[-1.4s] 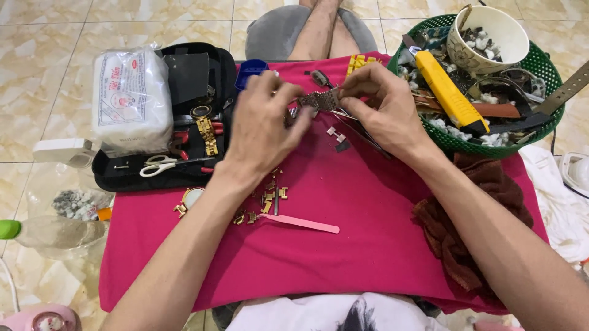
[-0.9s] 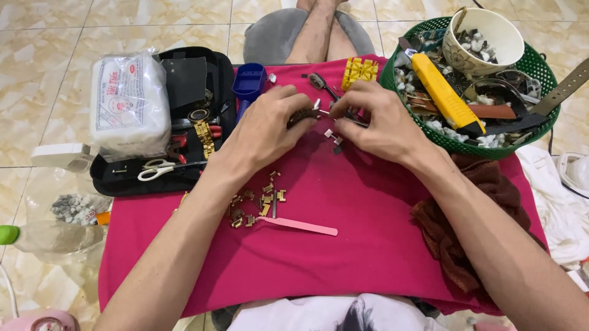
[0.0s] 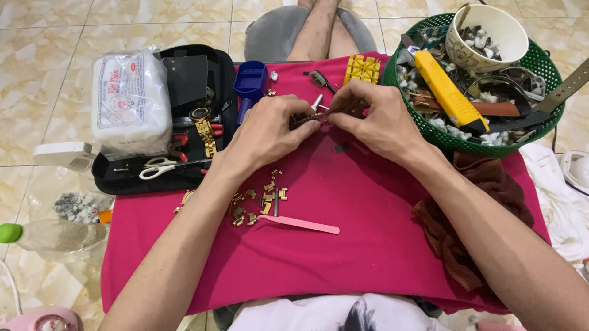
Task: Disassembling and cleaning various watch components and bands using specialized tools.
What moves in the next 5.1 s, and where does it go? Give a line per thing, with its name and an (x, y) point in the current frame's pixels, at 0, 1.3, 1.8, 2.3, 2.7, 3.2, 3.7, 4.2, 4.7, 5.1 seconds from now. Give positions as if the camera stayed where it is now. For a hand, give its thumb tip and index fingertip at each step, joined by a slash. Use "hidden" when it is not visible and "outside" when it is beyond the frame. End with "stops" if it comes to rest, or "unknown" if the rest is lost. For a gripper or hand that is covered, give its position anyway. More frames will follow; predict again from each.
right hand: (335, 119)/(332, 106) (325, 139)/(334, 135) (334, 106)/(324, 95) (332, 108)/(327, 98) (330, 111)/(326, 101) (332, 117)/(329, 107) (333, 113)/(327, 106) (333, 115)/(327, 93) (330, 109)/(328, 96) (329, 111)/(327, 97)

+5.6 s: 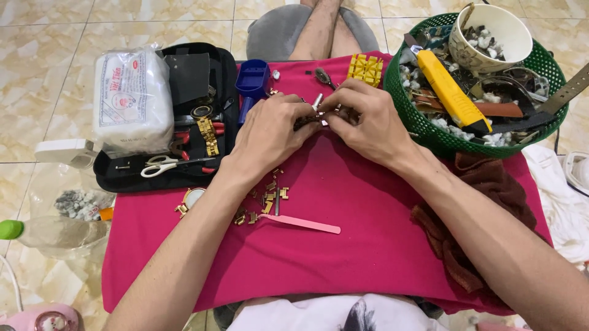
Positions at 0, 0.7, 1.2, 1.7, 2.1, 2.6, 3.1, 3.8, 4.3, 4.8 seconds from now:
small watchmaker's hammer: (318, 101) (327, 108) (334, 98) (334, 96) (335, 101) (335, 97) (332, 101) (333, 98) (335, 97) (332, 108)
right hand: (331, 113)/(322, 107) (342, 109)/(344, 107) (351, 99)/(349, 99) (349, 102)/(347, 100) (345, 104)/(346, 102) stops

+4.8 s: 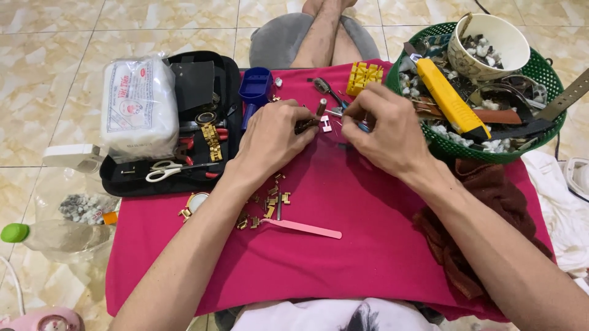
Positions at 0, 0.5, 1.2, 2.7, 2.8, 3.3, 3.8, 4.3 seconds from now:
dark metal watch band: (306, 124) (308, 125) (308, 125) (302, 124) (302, 125) (303, 125) (296, 116) (297, 117)
small watchmaker's hammer: (334, 113) (339, 103) (341, 98) (332, 106) stops
right hand: (347, 110)/(350, 110) (347, 112)/(349, 114) (357, 105)/(353, 105) (326, 130)/(332, 125) (328, 133)/(331, 127) (327, 132)/(326, 128) (331, 121)/(328, 114) (338, 129)/(336, 123)

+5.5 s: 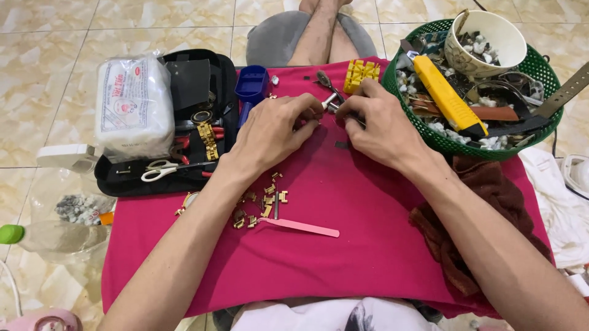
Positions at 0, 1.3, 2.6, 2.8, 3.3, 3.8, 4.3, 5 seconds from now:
right hand: (350, 120)/(339, 118) (333, 113)/(327, 103) (332, 113)/(321, 105) (332, 114)/(321, 109) (345, 116)/(348, 108) (348, 115)/(348, 108) (349, 122)/(351, 112) (346, 117)/(353, 120)

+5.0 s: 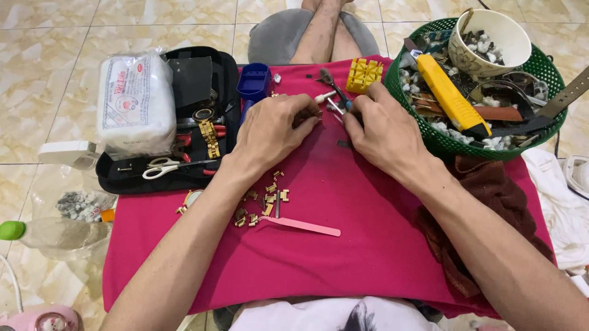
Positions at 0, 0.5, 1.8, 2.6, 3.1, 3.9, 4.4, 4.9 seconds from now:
small watchmaker's hammer: (335, 107) (333, 108) (323, 106) (335, 95) (334, 95) (338, 92) (336, 100) (336, 94)
right hand: (348, 117)/(356, 119) (350, 111)/(349, 110) (341, 125)/(334, 123) (360, 106)/(352, 106) (360, 110)/(353, 112) (365, 105)/(354, 108) (361, 113)/(353, 113) (365, 108)/(357, 110)

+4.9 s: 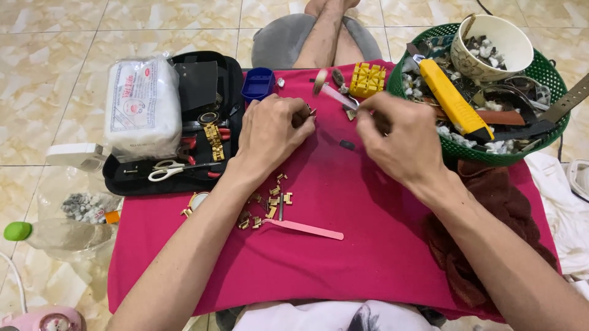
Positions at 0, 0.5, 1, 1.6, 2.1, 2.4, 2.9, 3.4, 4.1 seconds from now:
small watchmaker's hammer: (340, 98) (330, 105) (342, 120) stops
left hand: (312, 118)/(307, 120) (307, 111)/(306, 113) (309, 115)/(308, 121) (312, 135)/(315, 126) (322, 136)/(318, 129) (347, 149)/(341, 139) (347, 147)/(342, 145) (344, 145)/(339, 143) (300, 140)/(303, 121)
right hand: (367, 110)/(360, 113) (349, 120)/(340, 109) (356, 122)/(358, 105) (374, 113)/(365, 109) (370, 113)/(358, 109) (357, 119)/(355, 115) (349, 129)/(353, 128) (353, 129)/(358, 129) (351, 128)/(359, 130)

